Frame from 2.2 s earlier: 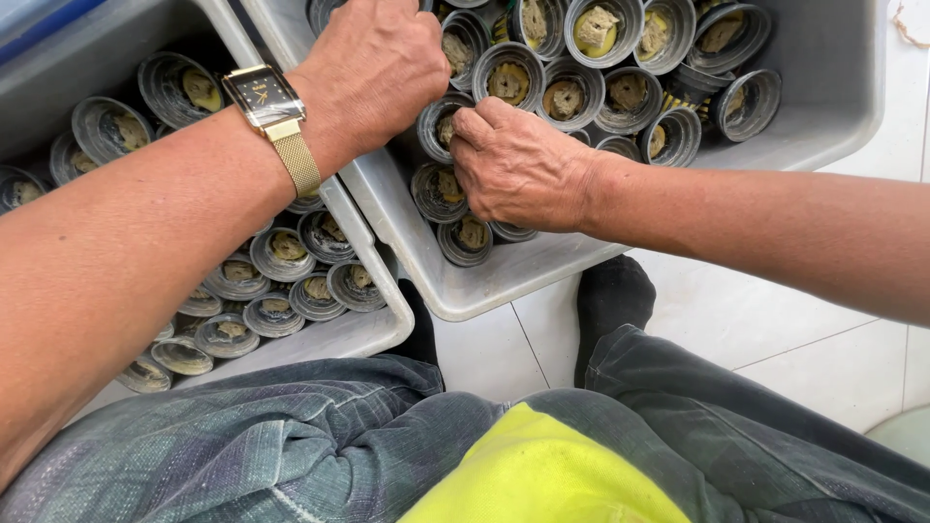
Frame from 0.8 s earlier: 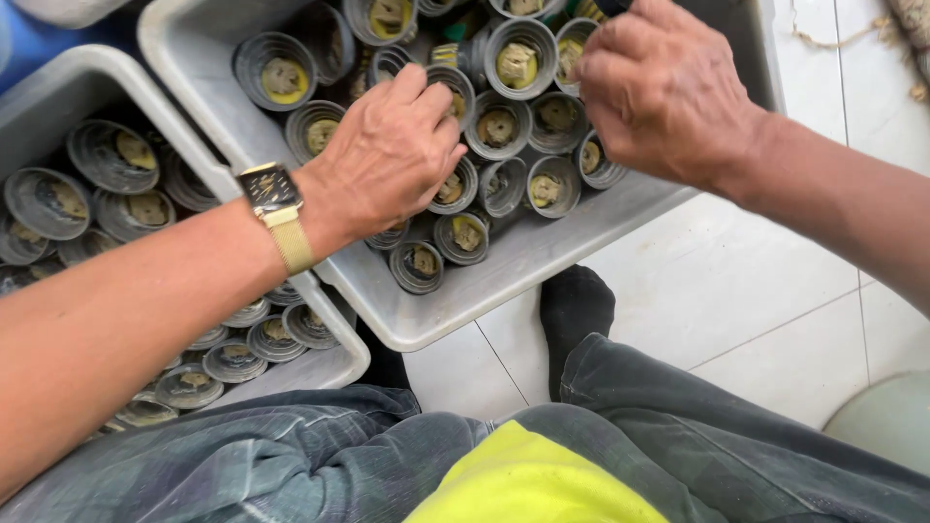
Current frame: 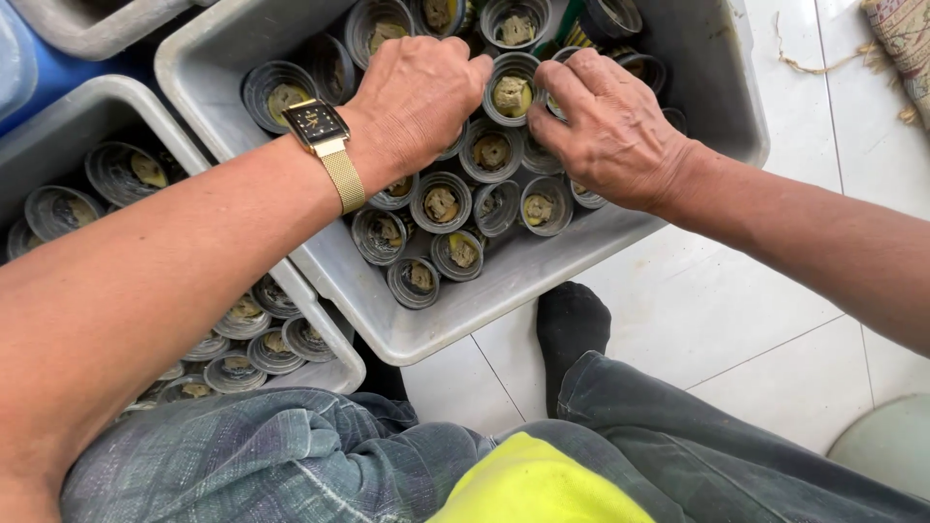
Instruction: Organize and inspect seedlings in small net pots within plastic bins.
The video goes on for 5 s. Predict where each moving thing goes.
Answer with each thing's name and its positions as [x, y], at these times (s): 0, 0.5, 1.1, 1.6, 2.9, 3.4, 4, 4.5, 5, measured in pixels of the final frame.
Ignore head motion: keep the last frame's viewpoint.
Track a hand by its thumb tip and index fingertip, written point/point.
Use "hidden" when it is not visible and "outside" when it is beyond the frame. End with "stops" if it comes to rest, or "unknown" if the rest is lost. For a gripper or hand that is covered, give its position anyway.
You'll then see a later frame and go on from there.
black net pot with yellow base and seed plug: [513, 90] [525, 81] [471, 62] [475, 52] [514, 81] [515, 80] [515, 70] stops
black net pot with yellow base and seed plug: [564, 80] [574, 53] [532, 77] [533, 75] [555, 74] stops
black net pot with brownish seed plug: [445, 134] [446, 130] [448, 125] hidden [455, 57] [454, 54] hidden hidden hidden
left hand: [446, 90]/[467, 70] [442, 85]/[453, 86] [420, 92]/[431, 88] [432, 104]/[456, 60] [452, 125]/[493, 72] [455, 126]/[498, 69] [489, 45]/[498, 17] [483, 49]/[465, 39] [494, 44]/[476, 40]
right hand: [566, 124]/[534, 102] [561, 123]/[544, 105] [563, 120]/[549, 106] [562, 115]/[551, 103] [615, 43]/[619, 45] [606, 67]/[625, 55] [564, 25]/[542, 7] [538, 38]/[557, 30] [534, 32]/[551, 27]

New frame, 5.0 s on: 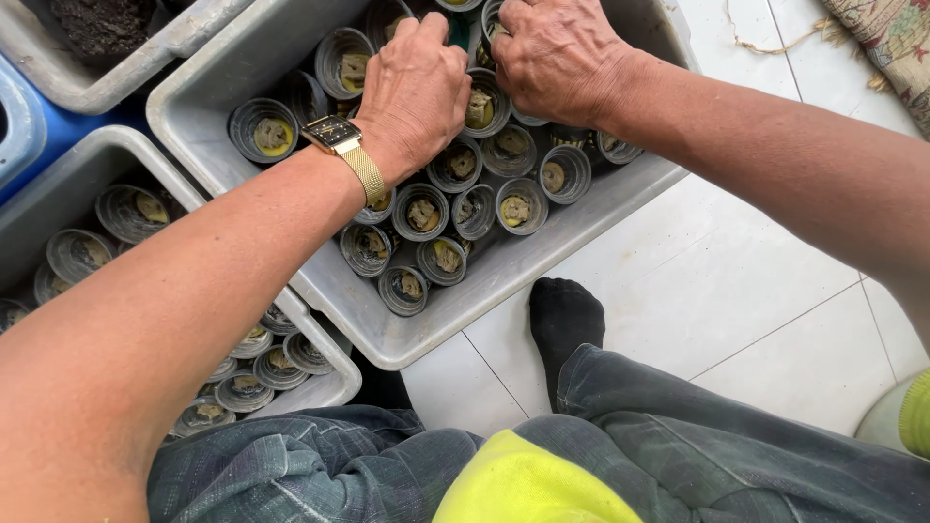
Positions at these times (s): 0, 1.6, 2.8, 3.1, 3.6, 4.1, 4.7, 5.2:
black net pot with yellow base and seed plug: [481, 105] [477, 98] [470, 67] [468, 58] [476, 59] [485, 56] stops
black net pot with brownish seed plug: hidden hidden hidden hidden hidden [419, 115] [443, 109] [419, 108]
black net pot with pale seed plug: hidden [563, 37] [539, 15] [530, 18] [532, 25] hidden hidden hidden
left hand: [464, 79]/[446, 77] [452, 65]/[443, 73] [438, 53]/[443, 46] [438, 50]/[438, 50] [444, 56]/[448, 68] [411, 34]/[406, 43] [432, 172]/[442, 161] [434, 153]/[467, 63]
right hand: [502, 64]/[518, 57] [819, 10]/[837, 7] [556, 55]/[556, 41] [550, 46]/[549, 35] [558, 71]/[555, 47] [558, 81]/[545, 40] [547, 144]/[541, 131] [539, 145]/[537, 135]

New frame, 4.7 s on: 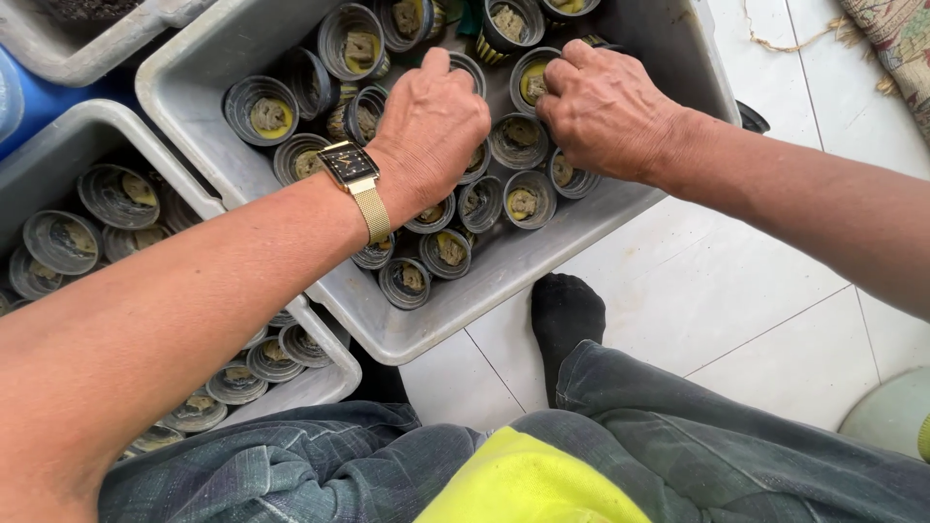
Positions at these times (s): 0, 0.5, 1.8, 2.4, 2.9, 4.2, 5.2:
black net pot with yellow base and seed plug: [511, 20] [511, 20] [496, 23] [474, 9] stops
black net pot with yellow base and seed plug: [539, 80] [538, 80] [532, 74] [535, 71] [521, 69] [524, 69] [519, 44]
black net pot with brownish seed plug: [459, 77] [435, 74] hidden hidden [440, 57] [422, 62] [422, 62]
left hand: [445, 143]/[455, 131] [448, 123]/[489, 28] [472, 84]/[482, 40] [446, 86]/[458, 73] [451, 106]/[479, 73] [484, 95]/[481, 97] [487, 87]/[490, 80]
right hand: [563, 119]/[558, 106] [555, 120]/[554, 110] [552, 114]/[537, 97] [561, 102]/[547, 91] [552, 109]/[533, 92] [574, 26]/[575, 19] [569, 90]/[592, 59]

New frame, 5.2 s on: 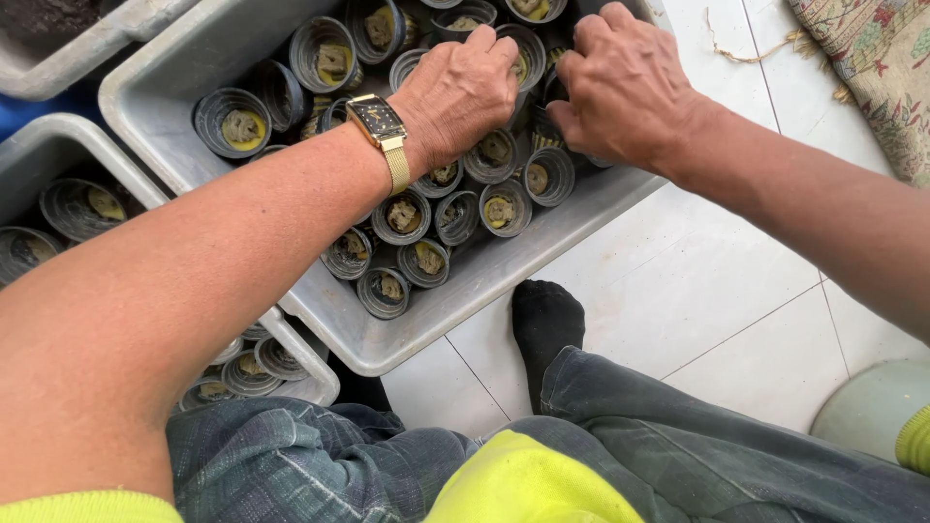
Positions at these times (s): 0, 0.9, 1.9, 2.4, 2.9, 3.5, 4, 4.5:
black net pot with yellow base and seed plug: [516, 58] [516, 56] [513, 63] [454, 80] [456, 76] [466, 96] [471, 108] [471, 108]
black net pot with brownish seed plug: [414, 73] [414, 73] [414, 73] [414, 73] [417, 97] stops
black net pot with pale seed plug: hidden [570, 53] [570, 53] [521, 71] [528, 64] stops
left hand: [483, 98]/[486, 91] [478, 102]/[490, 89] [474, 89]/[476, 85] [369, 95]/[371, 94] [394, 146]/[399, 144] [408, 135]/[406, 131] [404, 141]/[410, 127] [404, 135]/[412, 120]
right hand: [562, 103]/[584, 73] [554, 135]/[564, 135] [542, 155]/[540, 136] [532, 81]/[526, 75] [485, 117]/[481, 105] [483, 104]/[481, 93] [455, 51]/[454, 37] [459, 73]/[454, 62]

